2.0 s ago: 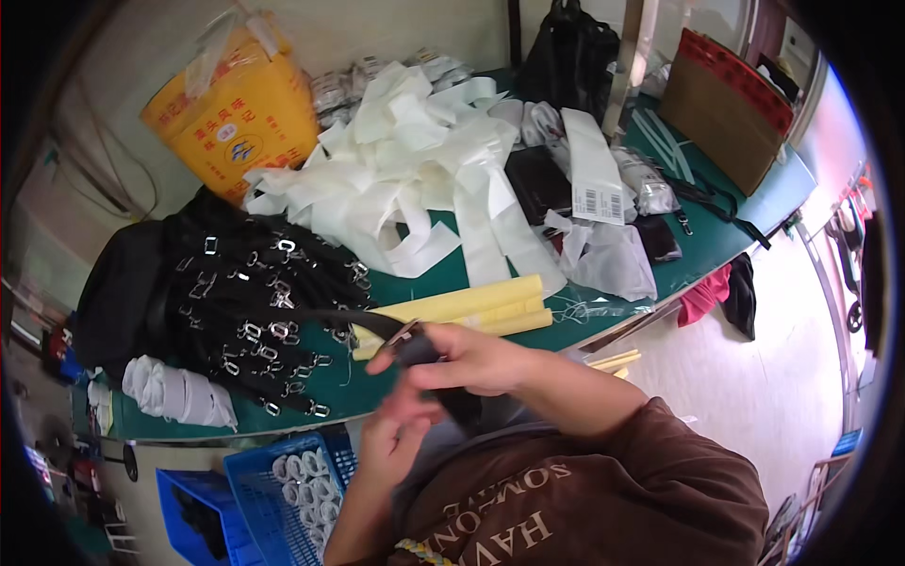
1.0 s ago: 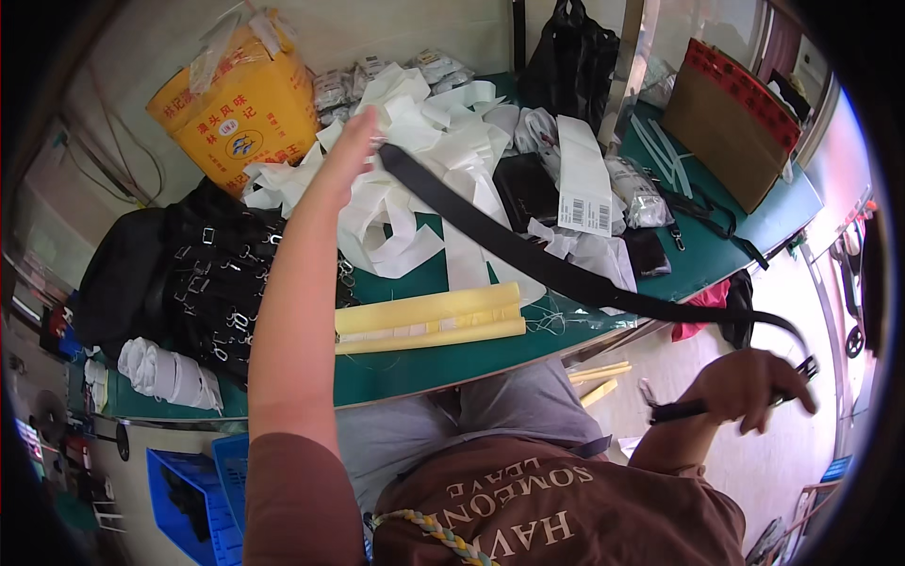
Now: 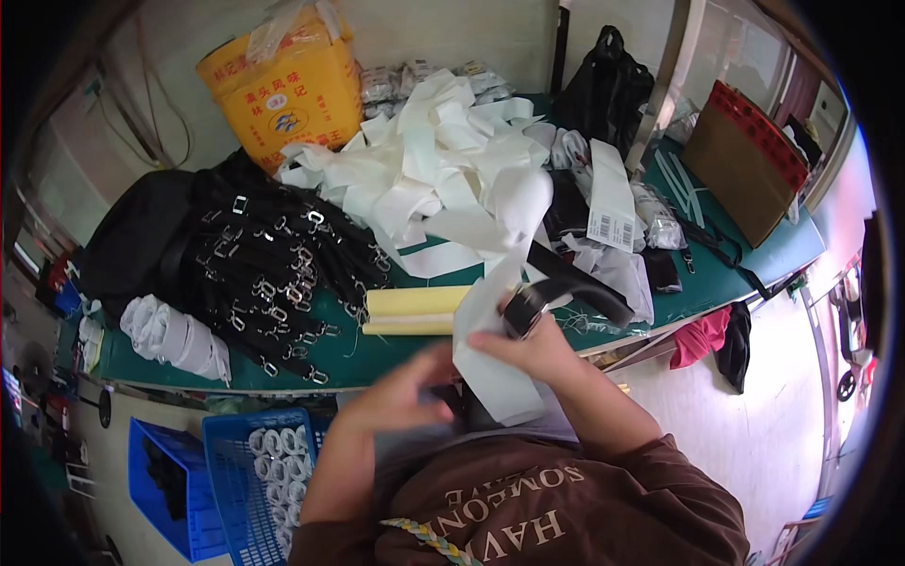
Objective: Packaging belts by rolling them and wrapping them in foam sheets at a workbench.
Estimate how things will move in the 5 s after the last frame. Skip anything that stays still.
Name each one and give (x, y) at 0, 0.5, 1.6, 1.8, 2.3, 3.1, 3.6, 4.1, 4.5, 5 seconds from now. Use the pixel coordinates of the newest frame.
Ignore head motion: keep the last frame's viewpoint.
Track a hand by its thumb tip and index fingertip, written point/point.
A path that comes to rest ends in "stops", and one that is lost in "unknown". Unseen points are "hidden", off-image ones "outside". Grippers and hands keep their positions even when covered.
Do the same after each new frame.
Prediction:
black belt strap with metal buckle and clasps: (594, 293) (558, 300) (553, 308) (557, 318) (550, 319) (541, 327) (533, 303) stops
long white foam sleeve: (498, 297) (393, 307) (271, 462) (270, 342) (460, 342) (457, 347) (470, 370) (479, 375) (478, 378) (471, 380)
left hand: (453, 414)/(460, 350) (399, 369)/(393, 314) (105, 433)/(100, 422) (358, 398)/(358, 381) (446, 378)/(441, 354) (443, 360)/(439, 338) (446, 368)/(454, 359) (454, 375)/(462, 367) (456, 375)/(462, 370) (451, 375)/(449, 368)
right hand: (474, 347)/(471, 315) (431, 385)/(435, 371) (445, 339)/(441, 326) (491, 349)/(466, 331) (462, 372)/(467, 339) (446, 360)/(470, 347) (473, 350)/(473, 358) (472, 363)/(476, 364) (472, 364)/(474, 365) (470, 368)/(474, 371)

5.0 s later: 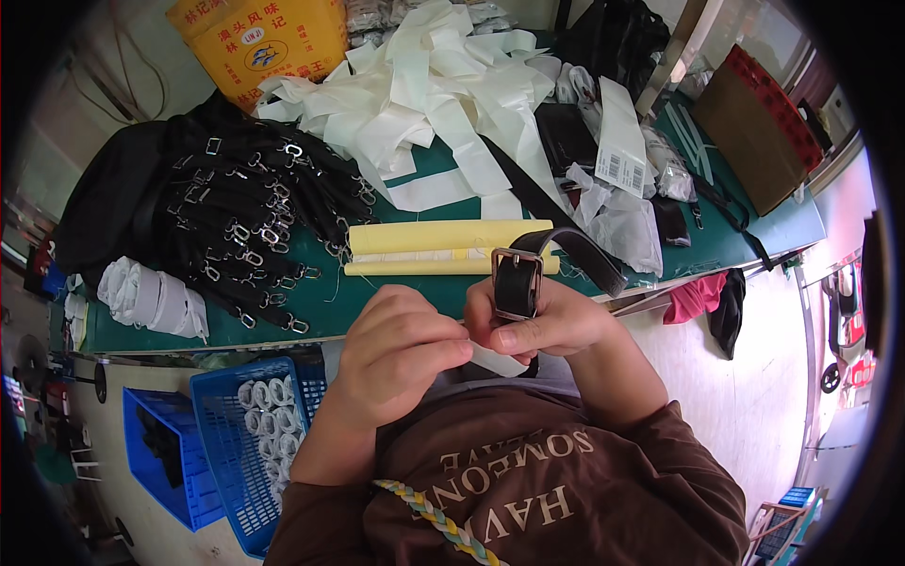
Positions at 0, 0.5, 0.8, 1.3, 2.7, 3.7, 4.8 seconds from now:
black belt strap with metal buckle and clasps: (588, 259) (598, 258) (592, 263) (621, 278) (583, 261) (549, 272) (528, 255)
long white foam sleeve: (495, 361) (483, 353) (472, 336) (491, 346) (487, 356) (487, 345) (459, 331)
left hand: (463, 351)/(465, 345) (462, 347)/(473, 333) (461, 336)/(455, 322) (477, 350)/(472, 339) (483, 334)/(467, 323) (488, 354)/(468, 334) (482, 348)/(495, 306)
right hand: (496, 344)/(496, 345) (490, 334)/(502, 324) (489, 319)/(495, 311) (739, 142)/(728, 159) (687, 119)/(677, 140) (627, 131)/(605, 158) (468, 331)/(447, 243)

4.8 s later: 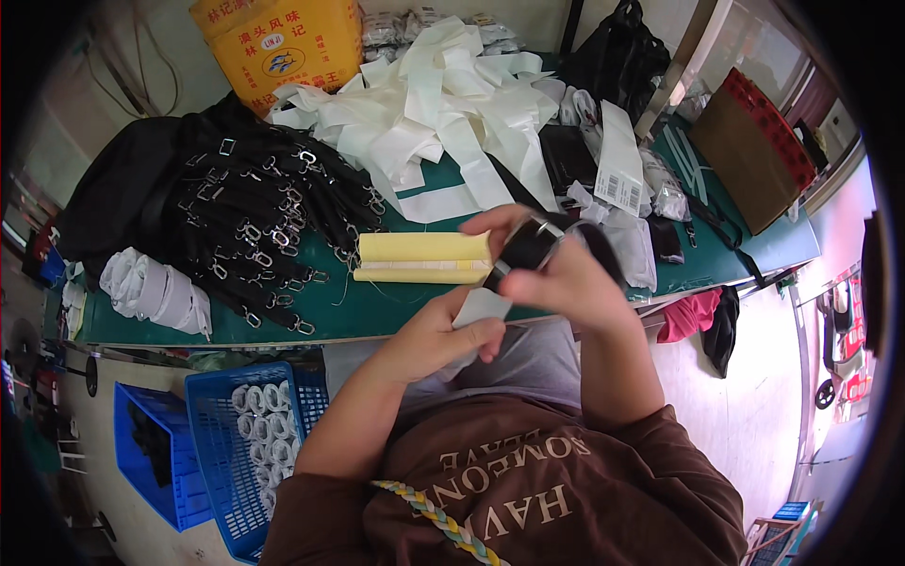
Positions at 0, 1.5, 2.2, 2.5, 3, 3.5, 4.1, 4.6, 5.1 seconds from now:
black belt strap with metal buckle and clasps: (544, 241) (557, 172) (574, 127) (521, 152) (549, 131) (600, 143) (565, 205) (486, 269) (494, 274)
long white foam sleeve: (478, 314) (520, 334) (513, 326) (485, 327) (487, 327) (511, 332) (504, 323) (477, 326) (480, 312)
left hand: (500, 327)/(508, 295) (540, 359)/(558, 326) (535, 343)/(559, 313) (528, 311)/(552, 274) (501, 275)/(515, 249) (531, 305)/(543, 281) (525, 335)/(539, 291) (495, 305)/(486, 254) (503, 310)/(512, 281)
right hand: (500, 295)/(477, 232) (593, 119)/(536, 107) (574, 166)/(562, 103) (522, 278)/(499, 204) (506, 262)/(487, 197) (634, 41)/(613, 20) (604, 136)/(661, 48) (479, 277)/(490, 235) (504, 280)/(510, 250)

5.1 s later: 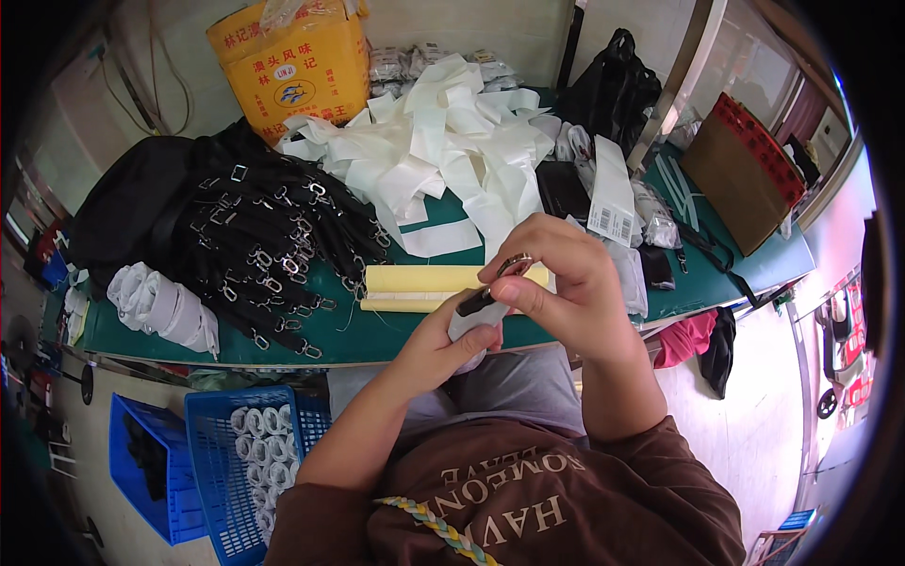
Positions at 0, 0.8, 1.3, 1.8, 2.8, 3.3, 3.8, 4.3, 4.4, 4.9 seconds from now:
black belt strap with metal buckle and clasps: (484, 294) (493, 276) (500, 250) (499, 231) hidden hidden hidden hidden hidden (451, 189)
long white foam sleeve: (475, 328) (472, 315) (480, 330) (481, 303) (494, 290) (304, 199) (352, 212) (417, 242) (427, 261) (433, 301)
left hand: (493, 326)/(501, 303) (504, 314)/(497, 278) (507, 300)/(517, 284) (489, 278)/(505, 265) (506, 305)/(520, 293) unknown
right hand: (491, 298)/(495, 277) (500, 246)/(521, 239) (493, 282)/(508, 268) (489, 276)/(497, 216) (507, 254)/(517, 235) (433, 402)/(411, 393) (526, 372)/(502, 370) (545, 364)/(515, 367) (543, 360)/(511, 366) (466, 285)/(429, 265)

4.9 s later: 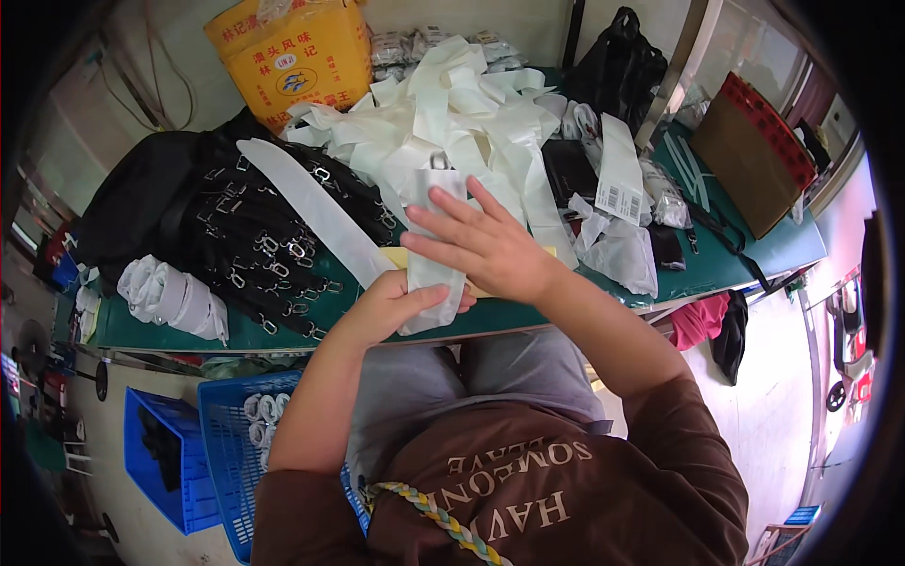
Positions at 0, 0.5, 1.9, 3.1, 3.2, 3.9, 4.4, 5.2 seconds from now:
long white foam sleeve: (421, 276) (394, 279) (388, 296) (373, 304) (376, 306) (371, 297) (378, 302) (378, 306)
left hand: (443, 290)/(459, 288) (414, 329)/(398, 298) (395, 322)/(387, 276) (379, 324)/(365, 291) (379, 325)/(364, 289) (375, 322)/(362, 290) (370, 314)/(366, 285) (372, 320)/(381, 303)
right hand: (455, 259)/(414, 237) (389, 257)/(376, 228) (389, 305)/(393, 296) (382, 320)/(377, 293) (382, 321)/(376, 296) (377, 313)/(368, 285) (387, 310)/(381, 268) (380, 314)/(368, 293)

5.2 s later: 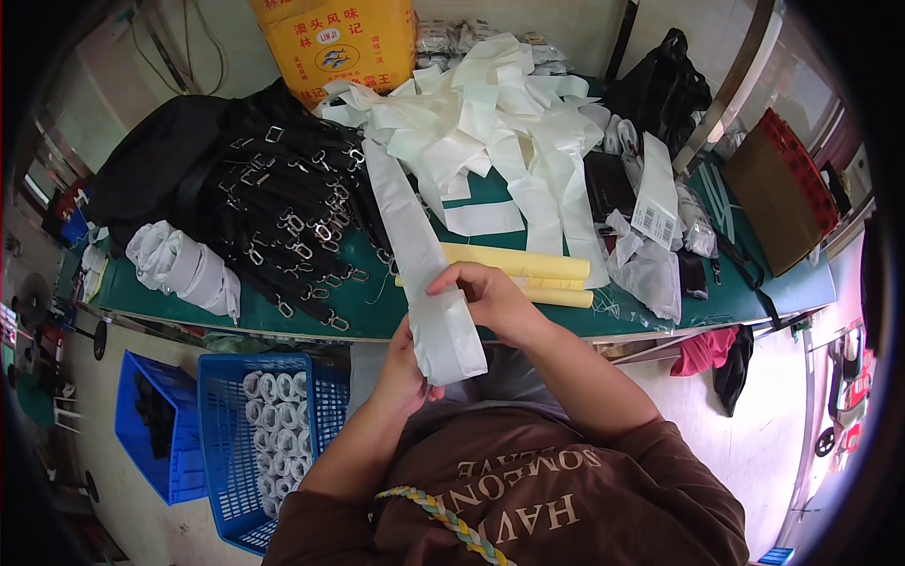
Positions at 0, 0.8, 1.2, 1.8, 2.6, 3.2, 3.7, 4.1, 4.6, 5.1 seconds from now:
black belt strap with metal buckle and clasps: hidden hidden hidden hidden hidden (417, 221) (453, 245) (466, 252) hidden hidden
long white foam sleeve: (438, 311) (445, 302) (464, 316) (467, 340) (473, 339) (472, 327) (484, 344) (485, 348) (499, 363) (490, 351)
left hand: (430, 326)/(438, 307) (442, 317)/(433, 284) (457, 327)/(446, 284) (460, 342)/(444, 292) (480, 340)/(477, 309) (463, 323)/(461, 296) (483, 333)/(470, 274) (487, 328)/(474, 270) (495, 333)/(499, 298) (478, 304)/(494, 304)
right hand: (442, 321)/(430, 296) (458, 327)/(458, 257) (463, 318)/(448, 292) (467, 341)/(457, 298) (484, 338)/(474, 294) (483, 335)/(476, 305) (492, 338)/(484, 310) (491, 336)/(488, 298) (508, 337)/(502, 302) (557, 306)/(551, 281)

